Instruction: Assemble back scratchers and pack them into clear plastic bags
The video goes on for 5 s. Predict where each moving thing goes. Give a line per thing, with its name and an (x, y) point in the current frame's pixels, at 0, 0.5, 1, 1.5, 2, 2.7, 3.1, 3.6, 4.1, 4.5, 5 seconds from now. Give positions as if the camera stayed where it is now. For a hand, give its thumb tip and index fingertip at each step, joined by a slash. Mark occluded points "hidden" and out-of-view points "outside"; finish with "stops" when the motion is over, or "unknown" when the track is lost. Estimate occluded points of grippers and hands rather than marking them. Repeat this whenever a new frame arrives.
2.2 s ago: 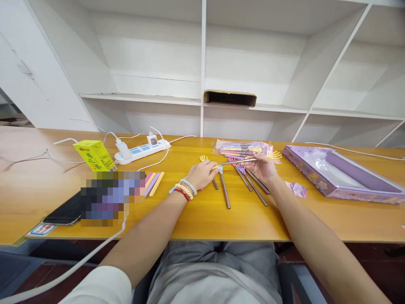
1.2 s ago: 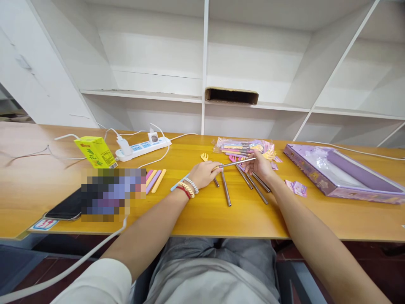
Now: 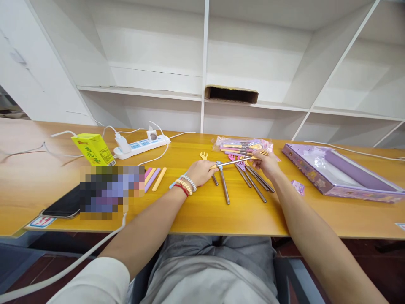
telescopic back scratcher with yellow claw: (244, 160) (238, 157) (237, 160) (237, 164) (236, 165) (234, 167) (232, 165) (232, 164) (230, 165) stops
yellow handle sleeve: hidden (207, 159) (204, 161) (206, 165) (206, 167) (211, 169) (214, 167) (216, 167) (211, 164) (211, 167) (213, 167)
left hand: (218, 169)/(216, 172) (214, 161)/(210, 155) (207, 163)/(206, 158) (211, 168)/(211, 171) (211, 169)/(210, 171) (217, 172)/(214, 173) (216, 169)/(214, 169) (217, 170)/(218, 166) (214, 167)/(212, 163) (217, 169)/(213, 173) (219, 171)/(211, 170)
right hand: (252, 153)/(255, 155) (252, 155)/(254, 153) (250, 160)/(252, 159) (252, 162)/(255, 161) (250, 165)/(253, 163) (237, 167)/(242, 165) (237, 165)/(243, 162) (237, 164)/(242, 161) (233, 166)/(233, 167) (233, 172)/(233, 172) (234, 170)/(236, 170)

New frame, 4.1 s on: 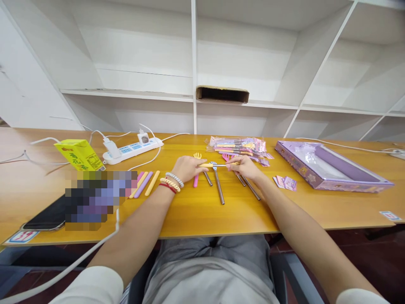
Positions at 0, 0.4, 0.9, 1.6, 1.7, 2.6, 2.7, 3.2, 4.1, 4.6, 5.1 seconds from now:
telescopic back scratcher with yellow claw: (224, 165) (224, 170) (224, 168) (221, 169) (222, 169) (228, 152) (227, 153) (228, 148) (231, 149) (235, 153) (228, 147)
yellow handle sleeve: (204, 165) (204, 168) (207, 168) (190, 168) (190, 168) (170, 156) (171, 157) (159, 150) (163, 150) (162, 149) (150, 142)
left hand: (208, 168)/(206, 164) (210, 170)/(207, 174) (212, 171)/(205, 171) (218, 171)/(215, 170) (219, 171)/(218, 170) (195, 156)/(197, 154) (198, 156)/(199, 154) (185, 151)/(187, 152) (174, 147)/(172, 152) (172, 141)/(170, 149) (174, 136)/(176, 142)
right hand: (227, 167)/(227, 167) (227, 172)/(227, 172) (228, 170)/(229, 170) (223, 169)/(223, 169) (223, 170)/(224, 171) (266, 145)/(267, 147) (265, 143)/(264, 148) (290, 138)/(289, 147) (305, 144)/(298, 147) (310, 149)/(305, 154) (307, 146)/(302, 150)

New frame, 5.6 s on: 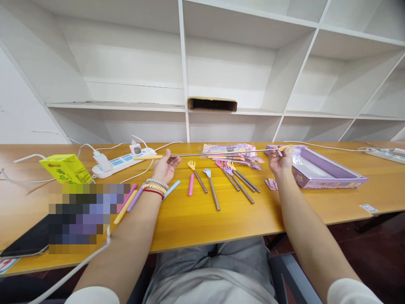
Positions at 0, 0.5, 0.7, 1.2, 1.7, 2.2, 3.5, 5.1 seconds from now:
telescopic back scratcher with yellow claw: (221, 153) (221, 155) (221, 156) (220, 153) (220, 151) (221, 151) (218, 152) (210, 154)
left hand: (169, 149)/(169, 154) (163, 150)/(166, 153) (164, 151)/(167, 154) (168, 153)/(169, 154) (167, 152)/(168, 154) (165, 153)/(166, 153) (163, 149)/(166, 153) (164, 153)/(158, 154)
right hand: (289, 147)/(281, 147) (294, 150)/(286, 152) (295, 151)/(288, 154) (288, 143)/(281, 148) (272, 143)/(274, 146) (274, 144)/(277, 146) (257, 147)/(257, 149) (266, 149)/(266, 150)

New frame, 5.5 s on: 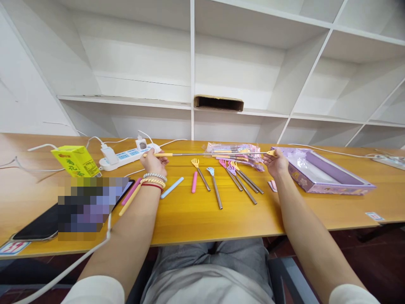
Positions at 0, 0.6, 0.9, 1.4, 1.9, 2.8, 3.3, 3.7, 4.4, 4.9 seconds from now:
telescopic back scratcher with yellow claw: (216, 154) (217, 156) (216, 163) (216, 165) (212, 151) (211, 149) (212, 159) (211, 158) (212, 153) (210, 164)
yellow handle sleeve: (161, 153) (178, 154) (196, 159) (196, 161) (155, 149) (147, 147) (179, 156) (178, 154) (149, 151) (187, 161)
right hand: (275, 148)/(271, 152) (253, 152)/(251, 157) (232, 164)/(230, 169) (225, 167)/(227, 171) (255, 149)/(257, 156) (265, 148)/(264, 153) (232, 160)/(232, 164) (234, 158)/(235, 165) (267, 146)/(268, 154) (223, 164)/(223, 168)

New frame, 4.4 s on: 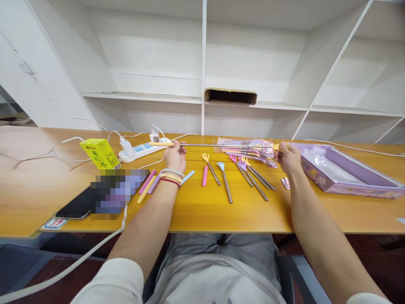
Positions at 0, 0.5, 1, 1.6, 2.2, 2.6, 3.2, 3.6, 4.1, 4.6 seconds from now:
telescopic back scratcher with yellow claw: (223, 146) (220, 157) (227, 147) (227, 153) (225, 158) (236, 159) (238, 154) (242, 159) (239, 155) (237, 157)
yellow handle sleeve: (162, 144) (197, 154) (141, 143) (188, 152) (204, 154) (221, 164) (227, 164) (231, 171) (238, 177) (238, 179)
left hand: (176, 139)/(176, 142) (218, 153)/(216, 155) (158, 136)/(160, 141) (207, 149)/(207, 152) (213, 151)/(212, 153) (221, 161)/(220, 165) (227, 167)/(227, 164) (232, 174)/(234, 173) (235, 179)/(233, 181) (237, 181)/(231, 182)
right hand: (282, 140)/(282, 149) (234, 158)/(234, 162) (299, 142)/(301, 151) (251, 151)/(249, 160) (239, 156)/(239, 162) (250, 150)/(250, 156) (244, 152)/(243, 156) (235, 166)/(235, 165) (235, 159)/(239, 167) (232, 164)/(239, 169)

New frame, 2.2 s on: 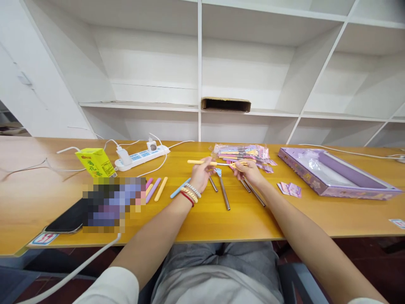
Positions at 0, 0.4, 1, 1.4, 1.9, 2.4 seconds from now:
telescopic back scratcher with yellow claw: (222, 165) (234, 166) (235, 161) (239, 166) (237, 162) (234, 164)
yellow handle sleeve: (201, 162) (218, 171) (224, 171) (229, 178) (236, 183) (236, 186)
left hand: (211, 159)/(210, 161) (219, 169)/(218, 172) (225, 175)/(225, 171) (230, 182)/(232, 180) (233, 186)/(231, 188) (235, 188)/(229, 189)
right hand: (236, 163)/(236, 169) (247, 157)/(247, 162) (241, 159)/(240, 163) (233, 173)/(232, 172) (233, 166)/(236, 173) (230, 171)/(236, 175)

